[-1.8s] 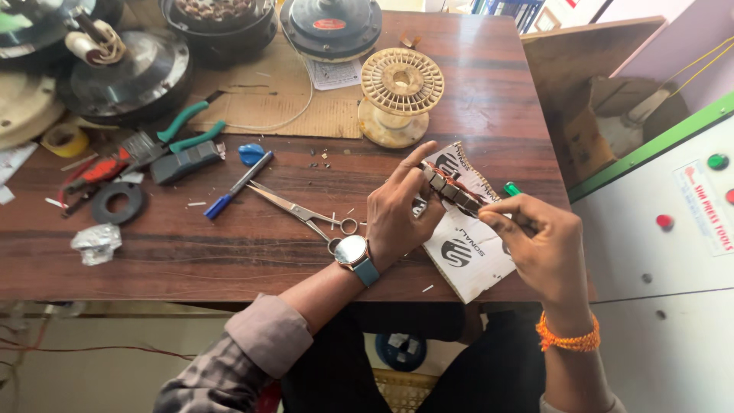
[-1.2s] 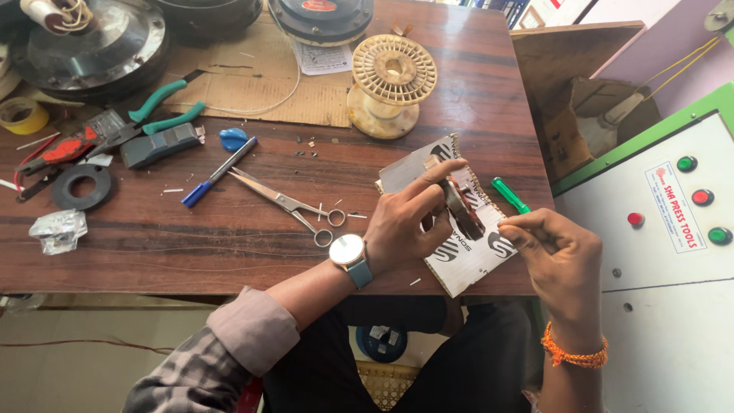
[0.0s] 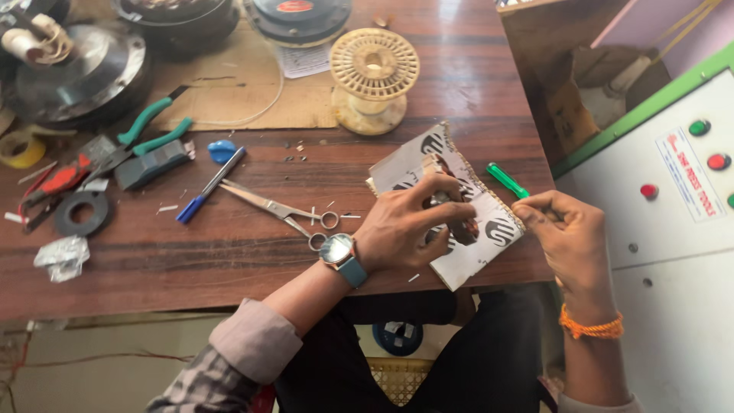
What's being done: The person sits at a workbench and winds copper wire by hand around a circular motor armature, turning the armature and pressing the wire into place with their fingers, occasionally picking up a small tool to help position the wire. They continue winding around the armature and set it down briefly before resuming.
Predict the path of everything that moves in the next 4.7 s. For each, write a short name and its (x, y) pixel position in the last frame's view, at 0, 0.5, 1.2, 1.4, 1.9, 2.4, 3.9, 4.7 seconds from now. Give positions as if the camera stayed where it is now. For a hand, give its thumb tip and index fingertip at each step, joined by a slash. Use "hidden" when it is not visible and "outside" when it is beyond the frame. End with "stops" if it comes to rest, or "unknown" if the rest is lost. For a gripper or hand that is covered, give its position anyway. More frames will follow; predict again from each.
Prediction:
copper-wound motor armature: (454, 204) (446, 201) (439, 201) (439, 197) (440, 196) (451, 204) stops
thin copper wire: (510, 206) (452, 274) (417, 260) (439, 249) (449, 200) (457, 182) (459, 250) (428, 255)
left hand: (444, 232)/(473, 211) (428, 222)/(448, 209) (433, 253)/(431, 243) (438, 229)/(420, 217) (422, 194)/(431, 159) (433, 206)/(447, 162) (452, 236)/(452, 196) (441, 237)/(449, 224)
right hand: (516, 208)/(516, 204) (464, 286)/(460, 275) (427, 273)/(419, 259) (444, 257)/(439, 248) (454, 203)/(456, 196) (459, 180)/(460, 179) (466, 261)/(463, 251) (436, 263)/(434, 250)

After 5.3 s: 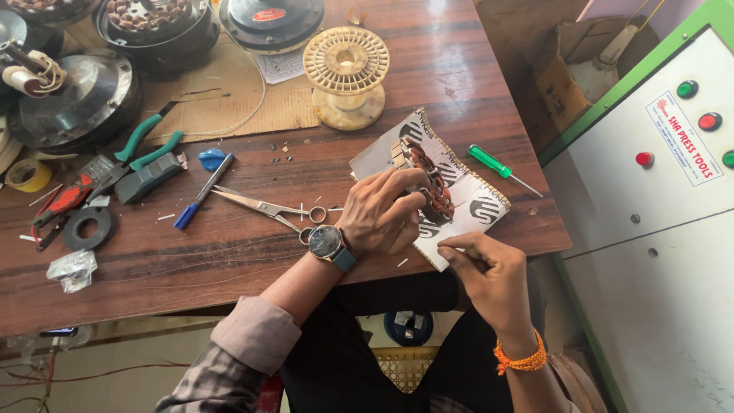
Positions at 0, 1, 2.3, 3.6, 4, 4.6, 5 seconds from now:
thin copper wire: (439, 244) (448, 151) (452, 236) (450, 221) (438, 180) (446, 168) (456, 172)
left hand: (411, 210)/(416, 202) (424, 184)/(422, 148) (440, 223)/(438, 180) (426, 216)/(413, 212) (411, 197)/(408, 189) (413, 187)/(411, 173) (422, 214)/(441, 192)
right hand: (443, 250)/(442, 245) (451, 151)/(455, 153) (455, 239)/(457, 233) (452, 224)/(453, 220) (444, 184)/(446, 180) (450, 166)/(454, 164) (458, 172)/(462, 170)

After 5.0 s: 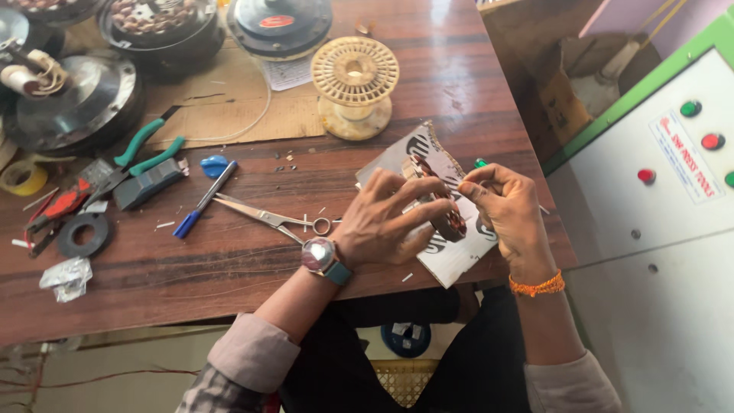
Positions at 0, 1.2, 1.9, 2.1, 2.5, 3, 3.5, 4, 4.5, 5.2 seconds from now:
copper-wound motor armature: (439, 204) (431, 195) (415, 185) (431, 190) (439, 191) (437, 187) (443, 190) (443, 192) (442, 205) (434, 193)
thin copper wire: (460, 185) (426, 240) (440, 197) (434, 169) (454, 160) (453, 157) (451, 155) (485, 178) (494, 210) (442, 226)
white printed cardboard piece: (438, 213) (438, 213) (438, 213) (438, 213) (438, 213) (438, 213) (438, 213) (438, 213) (438, 213) (451, 199)
left hand: (426, 226)/(447, 205) (441, 230)/(427, 216) (400, 194)/(391, 194) (411, 196)/(401, 194) (420, 196)/(409, 192) (420, 184)/(411, 176) (424, 193)/(434, 158) (421, 189)/(423, 160) (429, 221)/(440, 195) (425, 210)/(432, 181)
right hand: (463, 184)/(466, 183) (430, 246)/(430, 231) (447, 198)/(448, 190) (438, 169)/(442, 166) (457, 160)/(459, 158) (457, 159)/(458, 154) (455, 155)/(456, 160) (489, 180)/(489, 170) (501, 214)/(497, 205) (459, 232)/(449, 221)

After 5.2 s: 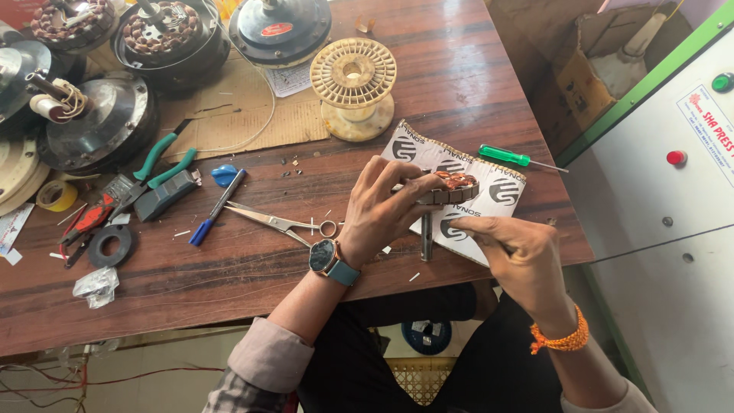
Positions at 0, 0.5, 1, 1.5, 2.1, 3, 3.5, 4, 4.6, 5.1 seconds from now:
copper-wound motor armature: (442, 189) (444, 186) (454, 181) (449, 178) (456, 181) (425, 168) (423, 155) (421, 145) (385, 175) (400, 183)
thin copper wire: (451, 223) (460, 225) (460, 240) (466, 243) hidden hidden hidden hidden hidden hidden
left hand: (434, 207)/(438, 178) (444, 218)/(456, 216) (450, 222)/(451, 222) (431, 195)/(422, 193) (436, 195)/(427, 195) (404, 171)/(401, 172) unknown
right hand: (469, 228)/(458, 217) (468, 229)/(461, 217) (472, 249)/(463, 238) (483, 253)/(471, 242) (502, 243)/(498, 238) (491, 296)/(487, 285) unknown

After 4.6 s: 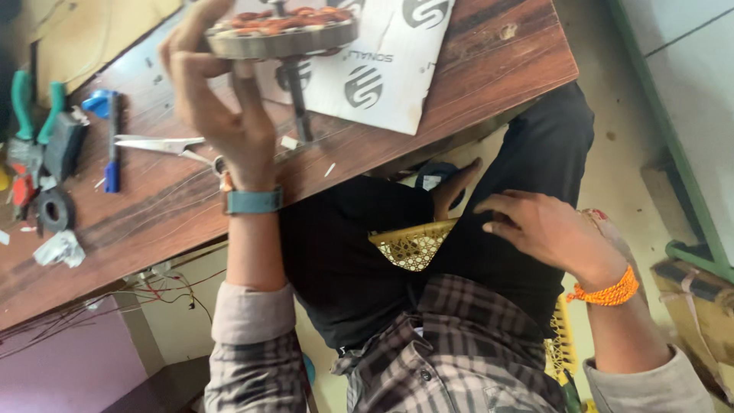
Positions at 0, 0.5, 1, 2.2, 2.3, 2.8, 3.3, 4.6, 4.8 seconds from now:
copper-wound motor armature: (283, 34) (304, 41) (349, 16) (343, 10) (320, 1) (354, 27) (362, 41) (377, 44) (369, 44)
thin copper wire: hidden hidden hidden hidden hidden (460, 159) (378, 82) (430, 33) (416, 66)
left hand: (244, 53)/(238, 65) (261, 53)/(254, 70) (337, 75)/(305, 38) (297, 24)/outside (287, 34)/outside (333, 47)/(315, 50) (351, 73)/(337, 72) (397, 80)/(374, 28) (382, 72)/(361, 30)
right hand: (489, 230)/(480, 210) (469, 227)/(468, 209) (373, 176)/(380, 169) (376, 204)/(369, 196) (388, 206)/(378, 200) (478, 165)/(466, 155) (396, 106)/(393, 83) (430, 33)/(434, 25) (425, 70)/(423, 58)

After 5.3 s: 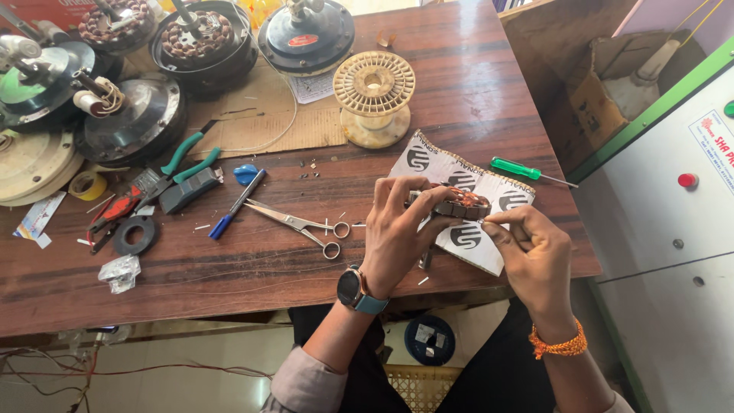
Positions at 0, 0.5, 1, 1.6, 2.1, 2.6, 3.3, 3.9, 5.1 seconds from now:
copper-wound motor armature: (455, 203) (450, 197) (460, 195) (467, 195) (468, 195) (458, 195) stops
thin copper wire: (483, 221) (470, 231) (469, 241) (485, 185) (464, 168) (479, 211) (472, 244) (487, 174) (474, 222)
left hand: (454, 221)/(451, 188) (452, 232)/(478, 222) (454, 234)/(471, 226) (457, 213)/(452, 209) (462, 220)/(459, 205) (457, 213)/(455, 187) (458, 233)/(476, 227) (458, 212)/(448, 210) (460, 229)/(486, 219)
right hand: (485, 223)/(489, 222) (463, 236)/(462, 230) (477, 246)/(475, 236) (489, 185)/(494, 177) (469, 170)/(470, 165) (487, 218)/(487, 206) (483, 252)/(476, 244) (492, 176)/(497, 172) (471, 234)/(472, 225)

